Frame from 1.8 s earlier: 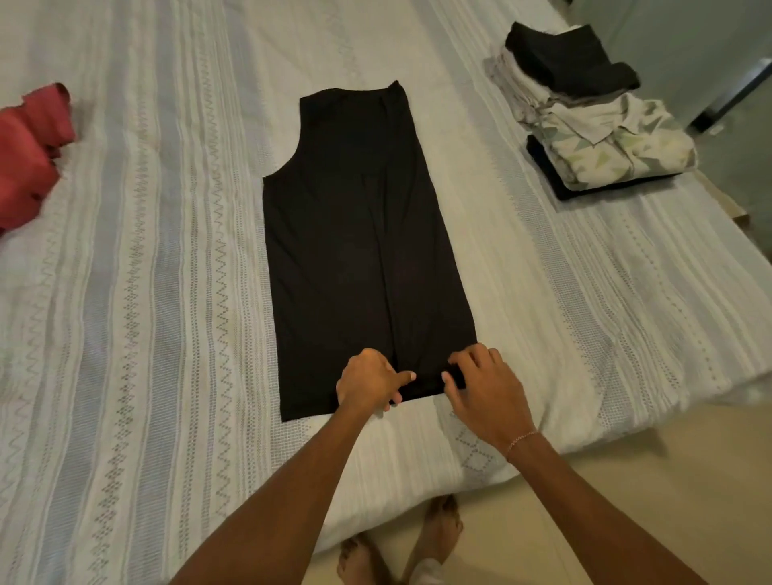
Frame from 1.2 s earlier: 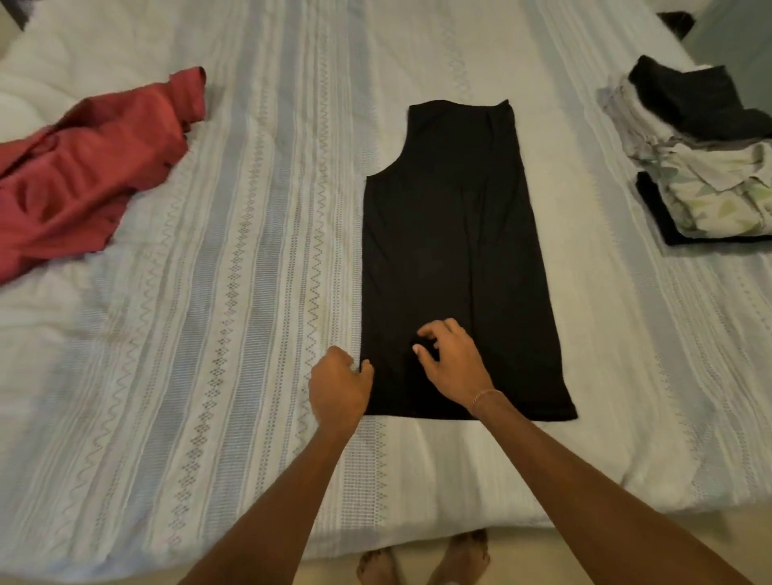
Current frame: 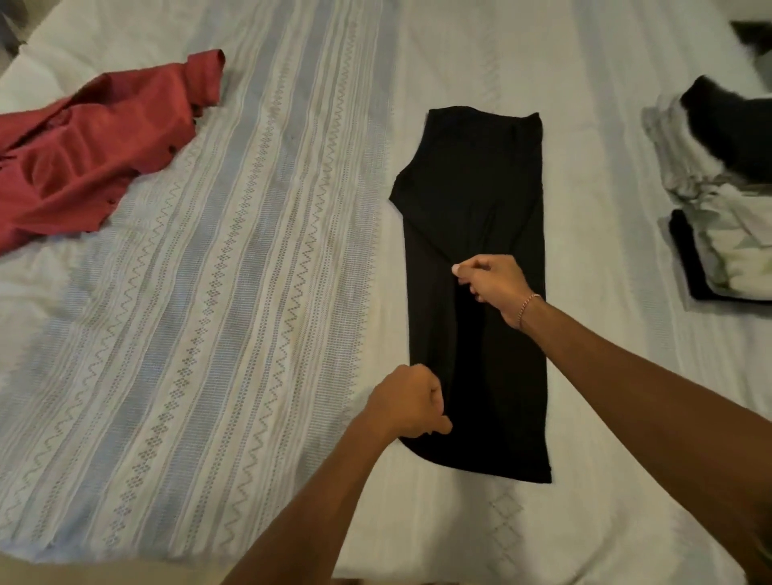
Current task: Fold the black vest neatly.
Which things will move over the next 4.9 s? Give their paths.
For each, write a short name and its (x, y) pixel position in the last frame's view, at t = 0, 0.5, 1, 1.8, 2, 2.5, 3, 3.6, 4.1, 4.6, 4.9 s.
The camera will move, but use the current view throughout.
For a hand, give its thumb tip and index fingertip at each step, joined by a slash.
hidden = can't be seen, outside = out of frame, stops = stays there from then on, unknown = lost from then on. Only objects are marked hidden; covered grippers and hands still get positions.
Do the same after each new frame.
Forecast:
black vest: (473, 296) (488, 275) (494, 273) (491, 269) (487, 260) (483, 252) (479, 231) (478, 207) (482, 196) (484, 197) (482, 210)
left hand: (446, 421)/(435, 413) (488, 438)/(477, 441) (439, 435)/(412, 439) (426, 443)/(392, 451) (432, 328)/(409, 338) (424, 224)/(428, 197) (431, 203)/(435, 183) (446, 131)/(426, 132) (432, 107)/(431, 112) (446, 103)/(446, 108) (451, 110)/(449, 116)
right hand: (456, 267)/(454, 270) (494, 292)/(493, 300) (465, 429)/(481, 429) (465, 427)/(496, 416) (463, 334)/(485, 331) (446, 219)/(458, 206) (469, 186)/(467, 194) (465, 155)/(468, 141) (447, 121)/(446, 109) (437, 124)/(450, 109) (441, 172)/(453, 168)

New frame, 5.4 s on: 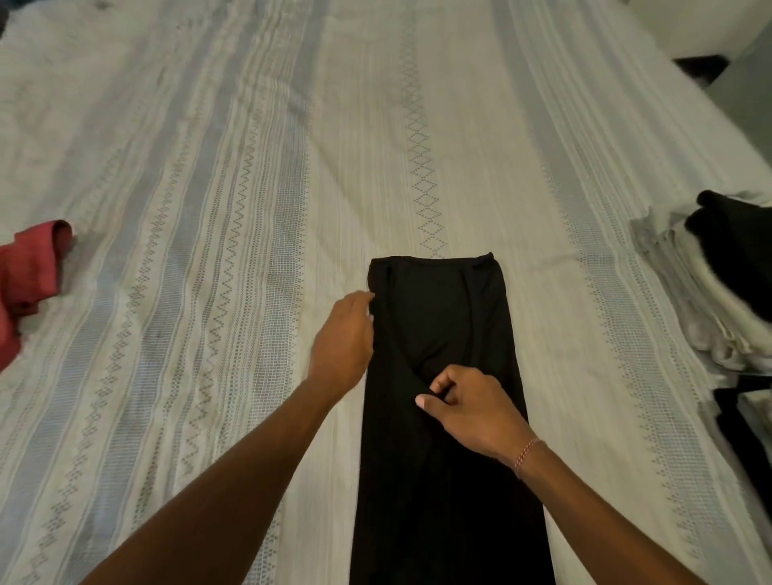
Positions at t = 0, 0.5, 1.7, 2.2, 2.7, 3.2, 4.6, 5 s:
black vest: (440, 428) (442, 405) (442, 383) (437, 384) (443, 392) (443, 392) (448, 543) (456, 564)
left hand: (366, 316)/(369, 296) (348, 299)/(343, 276) (364, 306)/(344, 277) (360, 306)/(343, 277) (359, 306)/(345, 277) (353, 307)/(344, 278) outside/(402, 530) outside
right hand: (415, 395)/(429, 395) (412, 340)/(422, 326) (362, 263)/(377, 267) (391, 276)/(396, 257) (448, 279)/(483, 254) (386, 271)/(392, 252) outside outside

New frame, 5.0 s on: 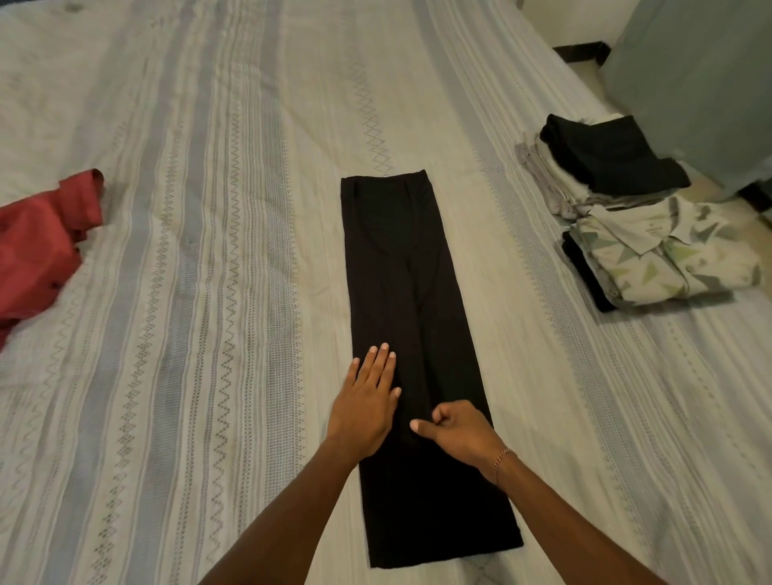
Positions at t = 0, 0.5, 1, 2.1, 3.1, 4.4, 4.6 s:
black vest: (413, 338) (414, 347) (418, 346) (415, 320) stops
left hand: (396, 385)/(388, 352) (424, 476)/(411, 425) (398, 529)/(377, 544) (371, 374)/(380, 391) (368, 446)/(352, 442) (362, 332)/(366, 345) (362, 318)/(364, 333)
right hand: (411, 419)/(429, 433) (440, 498)/(455, 497) (496, 519)/(514, 516) (485, 356)/(477, 364) (498, 428)/(513, 420) (470, 317)/(471, 325) (470, 310)/(473, 320)

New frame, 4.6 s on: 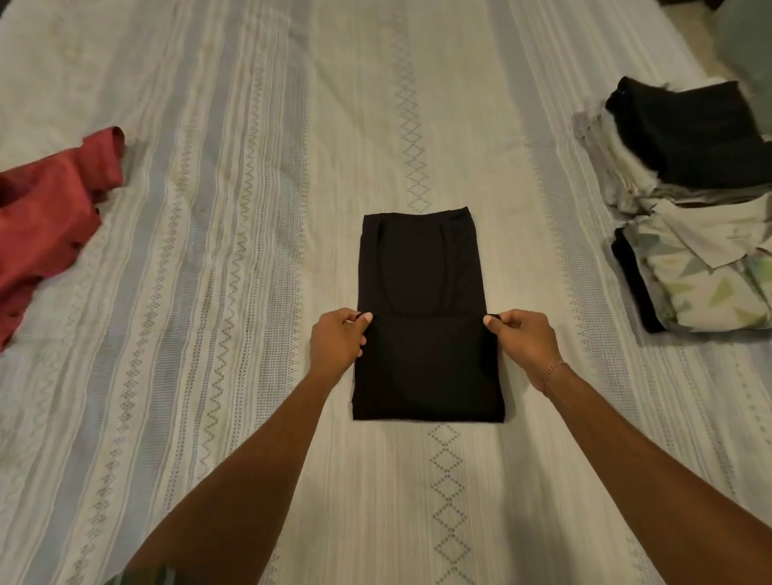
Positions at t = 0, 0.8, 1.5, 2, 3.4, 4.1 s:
black vest: (423, 316) (421, 314) (419, 348) (425, 339) (423, 317) (398, 365)
left hand: (365, 311)/(365, 327) (420, 406)/(397, 341) (365, 442)/(374, 408) (354, 317)/(354, 338) (384, 288)/(370, 296) (298, 350)/(319, 359)
right hand: (486, 315)/(488, 326) (426, 402)/(441, 341) (484, 454)/(474, 423) (495, 325)/(497, 339) (345, 321)/(385, 279) (450, 349)/(433, 334)

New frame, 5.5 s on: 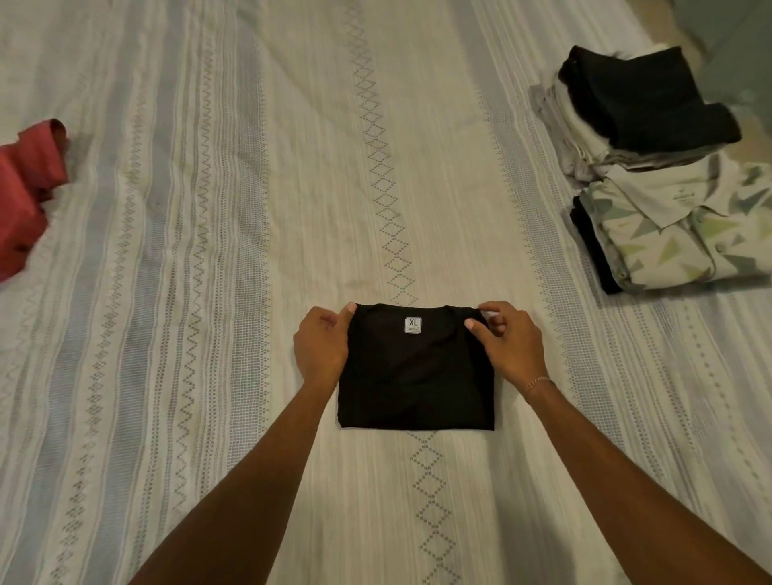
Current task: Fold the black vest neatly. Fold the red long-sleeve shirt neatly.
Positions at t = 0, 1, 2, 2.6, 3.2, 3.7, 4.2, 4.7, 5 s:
black vest: (416, 368) (457, 355) (698, 225) (717, 210) stops
left hand: (346, 302)/(339, 324) (388, 317)/(390, 332) (638, 197)/(608, 203) (691, 225)/(646, 188) (458, 457)/(355, 293) outside outside outside outside
right hand: (466, 318)/(480, 310) (521, 317)/(516, 335) (765, 185)/(768, 195) (732, 233)/(733, 187) (539, 385)/(530, 247) (48, 424)/outside outside outside outside

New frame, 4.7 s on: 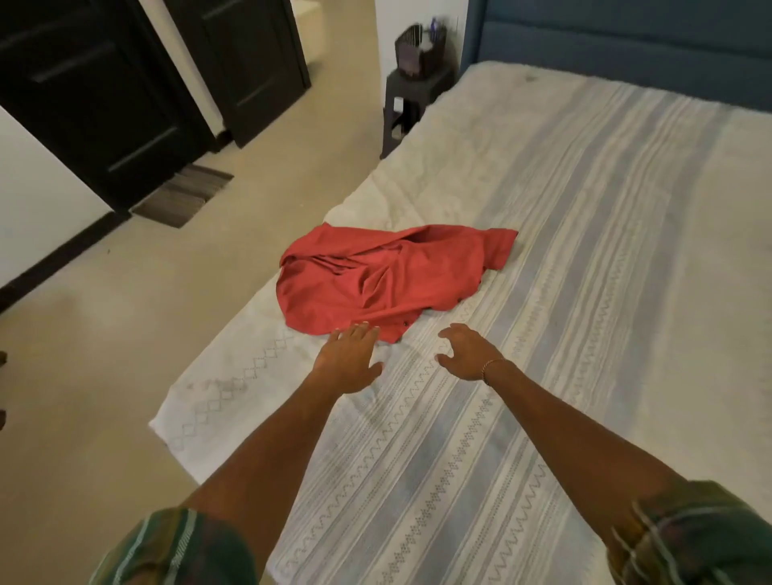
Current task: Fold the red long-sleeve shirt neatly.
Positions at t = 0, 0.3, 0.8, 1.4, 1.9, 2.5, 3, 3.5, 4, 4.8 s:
red long-sleeve shirt: (384, 275) (384, 275) (380, 275) (382, 269) (425, 285) outside outside outside hidden hidden
left hand: (383, 361)/(376, 324) (374, 352)/(369, 323) (394, 323)/(393, 299) (472, 259)/(458, 260) (544, 261)/(547, 277) unknown
right hand: (436, 357)/(442, 333) (418, 339)/(427, 330) (436, 286)/(441, 297) (442, 295)/(438, 277) (560, 345)/(581, 294) outside unknown

